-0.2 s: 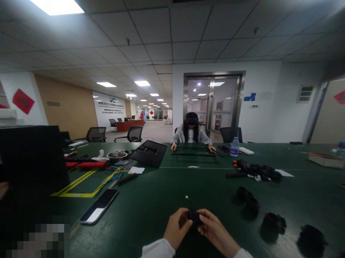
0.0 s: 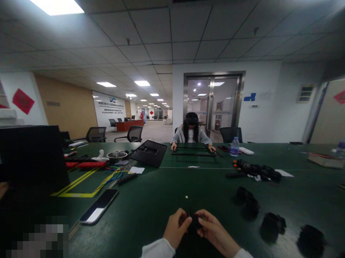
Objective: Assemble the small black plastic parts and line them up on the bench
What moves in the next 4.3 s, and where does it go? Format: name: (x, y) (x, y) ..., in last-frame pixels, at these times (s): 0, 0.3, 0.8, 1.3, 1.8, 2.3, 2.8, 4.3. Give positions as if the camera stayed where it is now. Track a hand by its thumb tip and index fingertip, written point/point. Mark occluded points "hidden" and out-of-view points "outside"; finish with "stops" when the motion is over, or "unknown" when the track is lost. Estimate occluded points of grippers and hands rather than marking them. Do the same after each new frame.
left hand: (190, 217)/(189, 221) (186, 221)/(189, 211) (191, 220)/(190, 222) (185, 222)/(189, 209) (189, 216)/(189, 227) (190, 223)/(191, 213) (190, 220)/(190, 214) (188, 215)/(187, 227)

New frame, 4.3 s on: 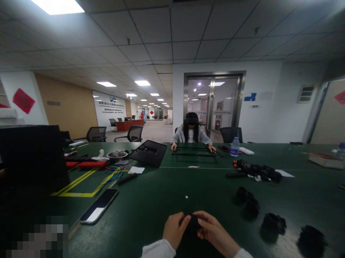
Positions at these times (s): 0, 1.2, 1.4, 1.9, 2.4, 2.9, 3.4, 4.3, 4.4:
small black plastic part: (193, 223) (194, 221) (192, 220) (192, 217) stops
left hand: (189, 215)/(187, 227) (192, 227)/(193, 211) (193, 225)/(193, 213) (191, 225)/(191, 211) (187, 213)/(190, 221) (191, 220)/(191, 209) stops
right hand: (199, 219)/(195, 215) (199, 215)/(195, 212) (199, 216)/(194, 213) (200, 216)/(196, 211) (200, 220)/(196, 210) (200, 216)/(196, 208) (200, 216)/(196, 209) stops

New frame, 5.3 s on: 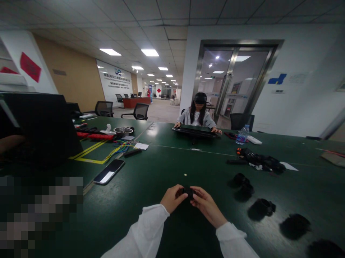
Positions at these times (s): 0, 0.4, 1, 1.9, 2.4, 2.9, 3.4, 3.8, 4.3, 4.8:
left hand: (186, 194)/(186, 192) (186, 196)/(185, 189) (186, 194)/(187, 188) (187, 194)/(183, 199) (181, 192)/(187, 189) (180, 193)/(184, 198) (179, 195)/(187, 188) (180, 193)/(186, 193) (179, 195)/(187, 188) (180, 194)/(186, 195)

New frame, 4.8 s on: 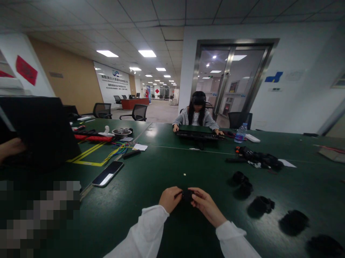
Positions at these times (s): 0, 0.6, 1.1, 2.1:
left hand: (180, 194)/(185, 195) (179, 193)/(186, 191) (185, 196)/(186, 184) (186, 197)/(185, 192)

